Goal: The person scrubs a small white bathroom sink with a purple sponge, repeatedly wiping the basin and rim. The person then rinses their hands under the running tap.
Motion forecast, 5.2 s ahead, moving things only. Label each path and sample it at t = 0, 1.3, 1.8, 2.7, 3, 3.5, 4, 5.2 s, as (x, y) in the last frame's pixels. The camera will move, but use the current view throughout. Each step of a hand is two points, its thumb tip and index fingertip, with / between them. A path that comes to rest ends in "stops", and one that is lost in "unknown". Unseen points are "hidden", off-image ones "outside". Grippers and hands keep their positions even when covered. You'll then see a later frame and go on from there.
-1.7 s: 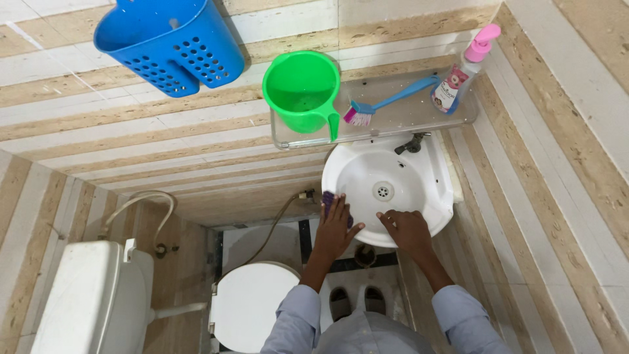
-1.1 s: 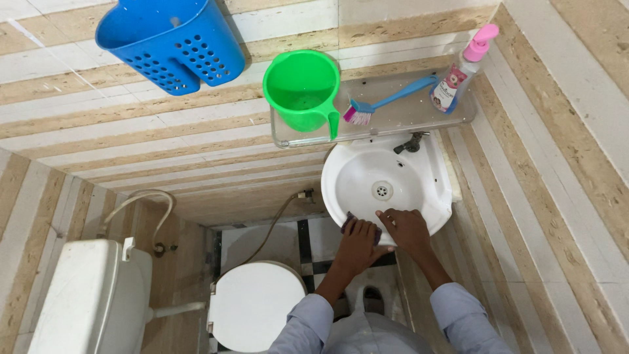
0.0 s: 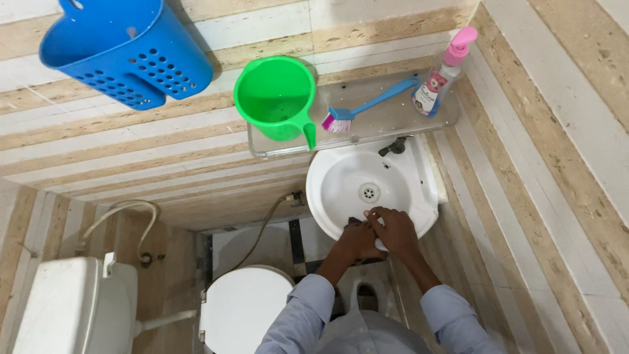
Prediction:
purple sponge: (355, 222) (352, 223) (350, 225) (327, 203) (325, 199) (323, 189) (328, 182) (346, 216)
left hand: (386, 258)/(382, 223) (388, 255)/(378, 223) (388, 255)/(375, 239) (341, 256)/(343, 209) (361, 240)/(341, 207) (360, 223)/(340, 194) (354, 215)/(343, 185) (372, 238)/(371, 229)

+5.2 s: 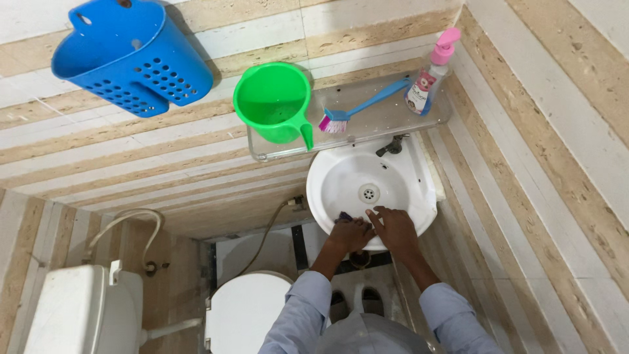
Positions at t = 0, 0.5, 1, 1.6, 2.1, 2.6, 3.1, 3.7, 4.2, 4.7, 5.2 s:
purple sponge: (346, 217) (347, 222) (348, 223) (352, 221) (352, 213) (352, 199) (349, 188) (346, 193) (346, 207) (349, 215) (356, 222)
left hand: (372, 238)/(372, 230) (381, 243)/(371, 233) (383, 247)/(368, 236) (387, 247)/(373, 231) (380, 230)/(376, 214) (378, 215)/(363, 196) (376, 209)/(358, 185) (374, 214)/(355, 192) (375, 220)/(357, 208) (378, 228)/(361, 221) (381, 233)/(368, 236)

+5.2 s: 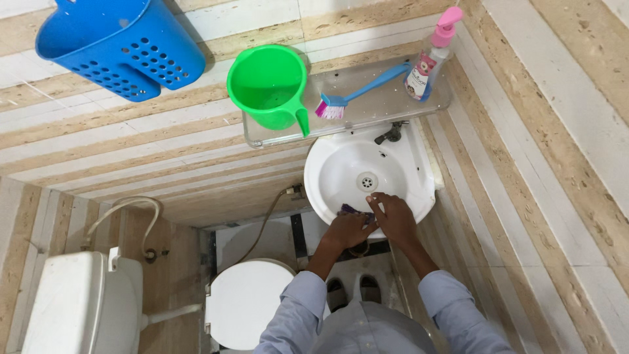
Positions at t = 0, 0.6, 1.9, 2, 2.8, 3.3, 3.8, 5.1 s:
purple sponge: (353, 211) (344, 212) (314, 172) (314, 170) (322, 157) (321, 152) (319, 161) (342, 214)
left hand: (378, 223)/(365, 226) (368, 223)/(358, 217) (344, 201)/(327, 174) (345, 198)/(327, 171) (344, 175)/(323, 149) (345, 171)/(324, 144) (343, 182)/(321, 155) (371, 235)/(349, 212)

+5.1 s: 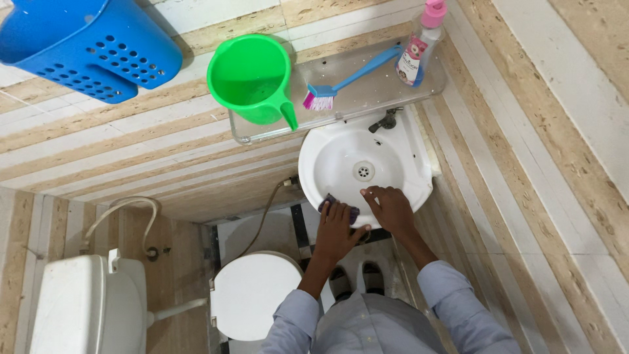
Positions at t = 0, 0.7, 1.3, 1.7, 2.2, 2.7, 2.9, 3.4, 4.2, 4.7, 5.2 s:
purple sponge: (339, 207) (355, 208) (352, 201) (352, 196) (353, 191) (354, 196) (355, 200) (352, 207) (341, 217) (343, 215) (365, 214)
left hand: (369, 227)/(346, 205) (374, 235)/(364, 210) (376, 239)/(373, 209) (387, 236)/(375, 199) (385, 233)/(374, 192) (386, 233)/(380, 206) (389, 231)/(376, 205) (388, 230)/(371, 216) (377, 242)/(368, 218) (352, 246)/(357, 235) (325, 193)/(316, 180)
right hand: (362, 193)/(368, 194) (364, 192)/(370, 194) (363, 191)/(368, 194) (369, 187)/(370, 188) (370, 184)/(371, 185) (369, 185)/(373, 186) (369, 187)/(372, 187) (367, 191)/(371, 191) (348, 212)/(343, 208) (337, 222)/(347, 211) (334, 241)/(352, 208)

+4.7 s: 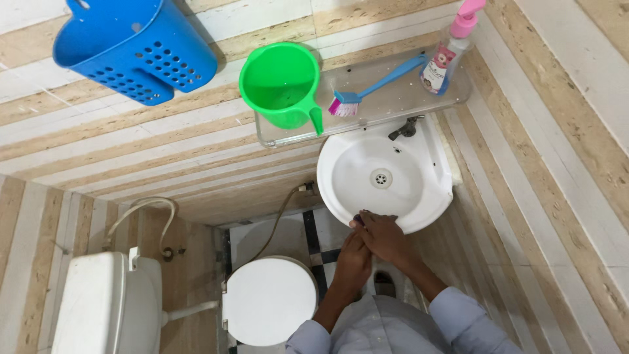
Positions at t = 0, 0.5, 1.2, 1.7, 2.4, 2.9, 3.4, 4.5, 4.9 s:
purple sponge: (360, 218) (382, 218) (430, 196) (431, 184) (425, 202) (404, 212) (380, 214) (363, 203) (363, 203)
left hand: (369, 250)/(374, 239) (343, 196)/(334, 183) (346, 165)/(323, 153) (344, 172)/(323, 159) (346, 174)/(325, 160) (347, 176)/(324, 161) (341, 175)/(323, 161) (344, 177)/(324, 162) (347, 176)/(324, 162)
right hand: (354, 225)/(363, 214) (351, 244)/(369, 211) (395, 218)/(424, 190) (396, 208)/(422, 178) (391, 223)/(415, 194) (368, 229)/(387, 213) (349, 224)/(371, 217) (336, 236)/(350, 196) (337, 234)/(348, 198)

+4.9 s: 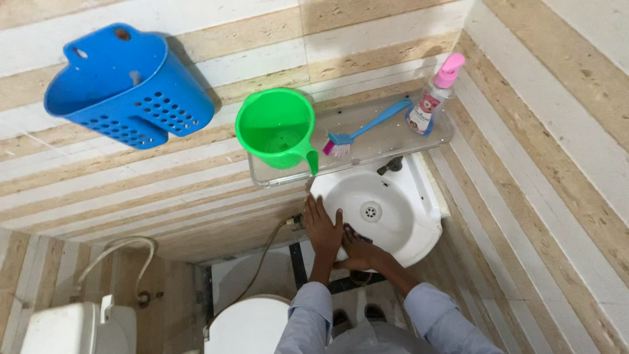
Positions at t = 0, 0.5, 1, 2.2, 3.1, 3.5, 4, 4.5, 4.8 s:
purple sponge: (357, 235) (364, 242) (387, 245) (344, 235) (334, 208) (337, 200) (343, 198) (334, 217) (345, 238)
left hand: (340, 209)/(318, 195) (344, 209)/(322, 194) (344, 207)/(322, 192) (325, 205)/(318, 194) stops
right hand: (332, 267)/(341, 230) (348, 275)/(359, 243) (362, 273)/(381, 249) (340, 232)/(338, 234) (335, 198)/(318, 209) (338, 189)/(323, 204) (339, 190)/(338, 197) (341, 204)/(327, 213) (345, 220)/(335, 230)

